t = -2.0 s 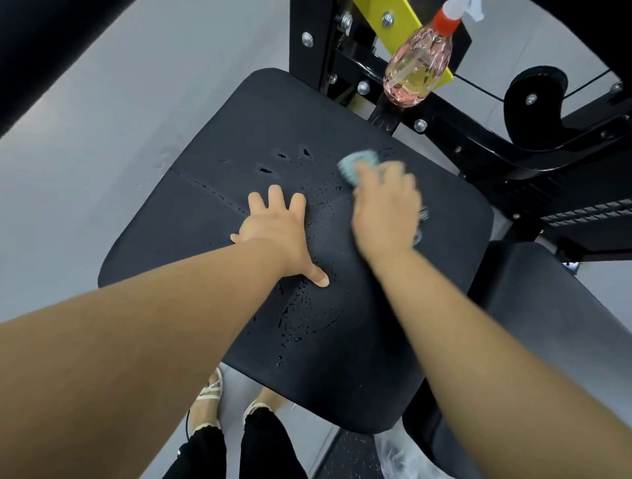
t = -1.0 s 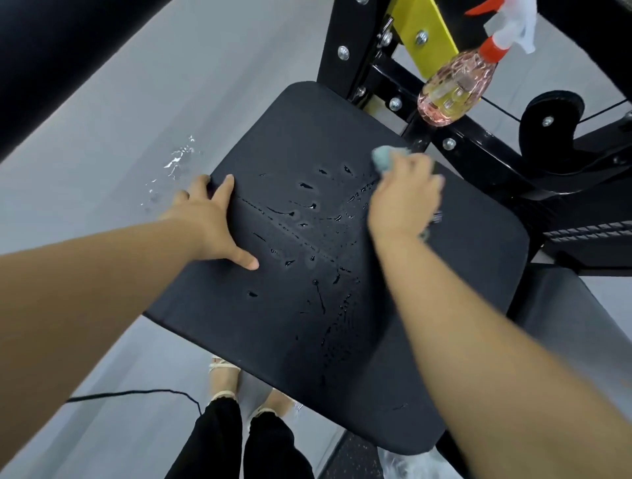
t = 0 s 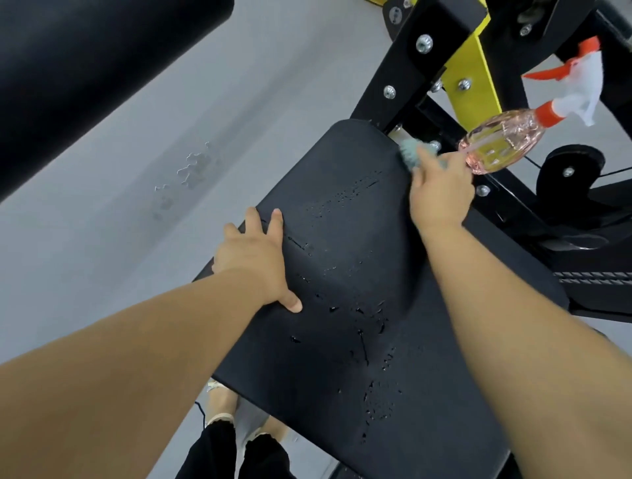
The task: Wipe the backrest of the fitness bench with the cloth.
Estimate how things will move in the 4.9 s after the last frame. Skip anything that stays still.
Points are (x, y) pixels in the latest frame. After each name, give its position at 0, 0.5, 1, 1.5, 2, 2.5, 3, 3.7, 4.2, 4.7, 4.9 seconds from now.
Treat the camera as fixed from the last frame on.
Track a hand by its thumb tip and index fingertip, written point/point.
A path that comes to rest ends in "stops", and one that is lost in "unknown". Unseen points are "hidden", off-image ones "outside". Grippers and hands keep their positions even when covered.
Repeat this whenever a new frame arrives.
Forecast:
light teal cleaning cloth: (417, 153) (358, 124) (363, 128) (415, 186) (342, 297) (255, 346) (196, 286) (242, 334) (217, 345) (296, 381) (430, 403)
left hand: (298, 305)/(276, 204) (298, 305)/(277, 204) (297, 305)/(277, 204) (297, 306)/(277, 203) (272, 288)/(242, 216) (197, 328)/(188, 312) (197, 327)/(187, 322) (167, 339)/(178, 310) (137, 387)/(166, 344) (272, 373)/(282, 344) (297, 373)/(297, 331)
right hand: (419, 170)/(418, 152) (365, 131)/(363, 113) (366, 139)/(364, 125) (414, 206)/(419, 186) (358, 315)/(344, 291) (294, 341)/(266, 328) (207, 307)/(189, 290) (270, 336)/(257, 319) (241, 372)/(221, 349) (290, 408)/(287, 377) (434, 434)/(438, 398)

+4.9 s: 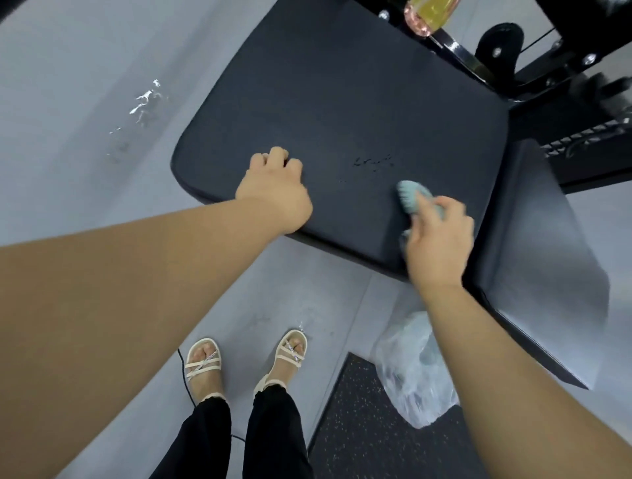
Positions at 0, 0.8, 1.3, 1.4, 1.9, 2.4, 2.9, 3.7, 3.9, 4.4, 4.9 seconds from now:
light teal cleaning cloth: (416, 200) (440, 151) (452, 128) (417, 121) (463, 195) (427, 244) (295, 179) (354, 187) (366, 183) (392, 210) (359, 215)
left hand: (302, 185)/(294, 160) (300, 216)/(291, 174) (296, 211)/(290, 175) (295, 212)/(290, 174) (296, 211)/(289, 171) (297, 216)/(283, 171) (225, 206)/(240, 160) (224, 217)/(231, 189) (230, 216)/(238, 189) (241, 219)/(238, 195) (243, 220)/(240, 196)
right hand: (422, 218)/(421, 198) (418, 165)/(426, 145) (451, 144)/(461, 126) (398, 140)/(406, 115) (452, 217)/(457, 199) (434, 260)/(432, 237) (314, 211)/(297, 182) (361, 200)/(356, 187) (355, 205)/(357, 191) (392, 225)/(389, 208) (370, 235)/(359, 212)

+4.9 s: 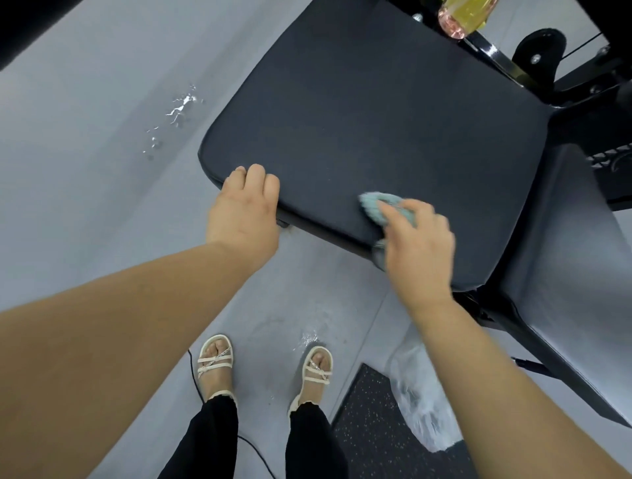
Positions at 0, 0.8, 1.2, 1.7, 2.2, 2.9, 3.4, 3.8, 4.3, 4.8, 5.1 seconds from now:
light teal cleaning cloth: (383, 211) (478, 252) (520, 256) (587, 247) (516, 223) (519, 218) (531, 188) (524, 202) (488, 280) (520, 206) (515, 229)
left hand: (264, 210)/(263, 185) (471, 230)/(439, 222) (516, 231)/(514, 236) (581, 245)/(579, 256) (479, 224)/(455, 177) stops
right hand: (393, 232)/(383, 209) (477, 240)/(478, 214) (546, 252)/(555, 226) (591, 246)/(596, 221) (496, 244)/(511, 209) (504, 238)/(524, 205) (540, 195)/(543, 170) (534, 205)/(531, 184) (492, 285)/(493, 268) (524, 218)/(526, 199) (523, 231)/(517, 212)

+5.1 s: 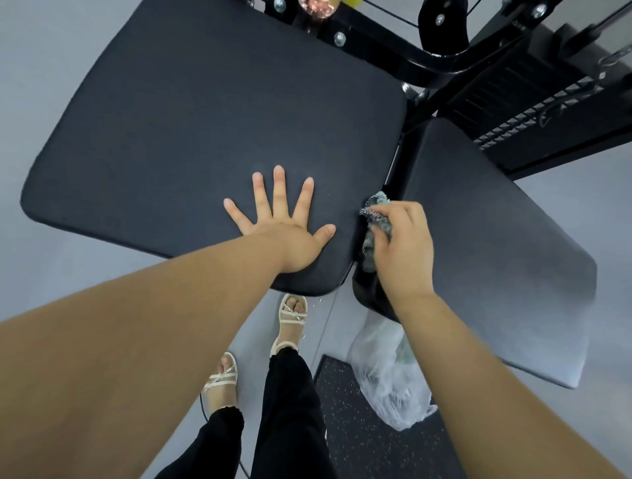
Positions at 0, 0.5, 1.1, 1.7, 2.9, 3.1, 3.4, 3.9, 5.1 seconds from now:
light teal cleaning cloth: (374, 222) (399, 149) (413, 108) (374, 53) (363, 47) (314, 28) outside outside (114, 31)
left hand: (332, 223)/(307, 178) (337, 114)/(300, 75) (342, 119)/(300, 82) (341, 115)/(297, 81) (300, 111)/(281, 72) (193, 86)/(139, 52) (186, 87)/(126, 57) stops
right hand: (382, 223)/(373, 204) (416, 151)/(398, 136) (424, 120)/(406, 104) (372, 54)/(366, 54) (358, 46)/(365, 69) (315, 19)/(325, 38) outside/(264, 9) outside (107, 28)/(126, 32)

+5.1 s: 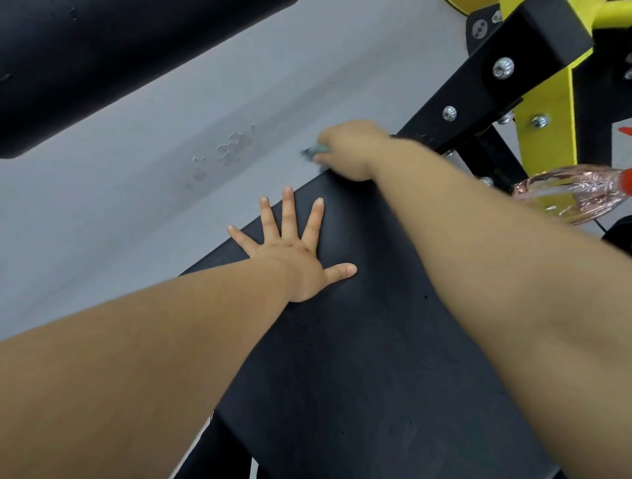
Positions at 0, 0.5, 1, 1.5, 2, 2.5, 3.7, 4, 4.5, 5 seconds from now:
light teal cleaning cloth: (317, 153) (322, 149) (323, 166) (325, 183) (295, 218) (211, 274) (190, 303) (230, 356) (268, 408) (297, 447)
left hand: (356, 261)/(317, 198) (353, 260)/(319, 198) (282, 146)/(286, 146) (310, 167)/(309, 182) (311, 178)/(302, 192) (202, 240)/(204, 259) (154, 310)/(173, 299) (187, 358)/(194, 340) (241, 404)/(222, 384) (281, 449)/(265, 424)
right hand: (313, 153)/(325, 154) (309, 155)/(323, 160) (287, 181)/(284, 176) (332, 208)/(344, 189) (332, 209)/(336, 192) (330, 208)/(338, 189) (252, 330)/(270, 283) (251, 330)/(269, 283) (282, 387)/(292, 343) outside/(372, 427)

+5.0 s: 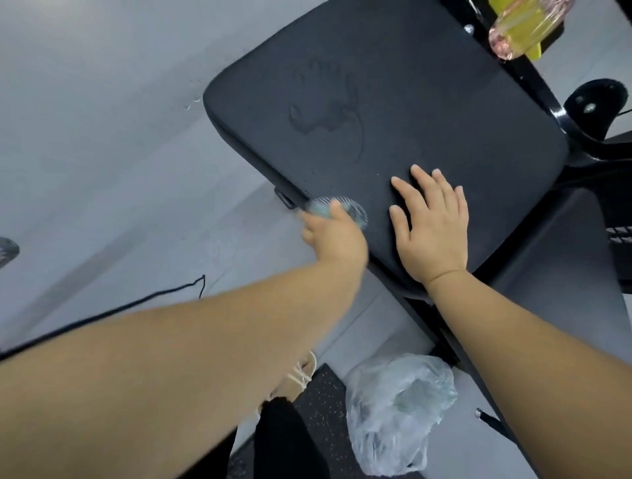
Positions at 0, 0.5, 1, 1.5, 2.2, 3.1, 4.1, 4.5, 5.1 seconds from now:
light teal cleaning cloth: (337, 212) (305, 183) (333, 210) (402, 275) (391, 278) (440, 245) (480, 160) (492, 137) (436, 144)
left hand: (327, 200)/(305, 211) (303, 183)/(288, 194) (319, 205)/(309, 210) (398, 270)/(387, 275) (411, 292)/(392, 258) (384, 220)/(370, 180) stops
right hand: (396, 205)/(398, 180) (399, 203)/(399, 177) (411, 203)/(396, 190) (422, 199)/(400, 193) (489, 213)/(474, 203) (412, 262)/(412, 226) (459, 168)/(461, 144) (499, 147)/(495, 122) (458, 147)/(447, 120)

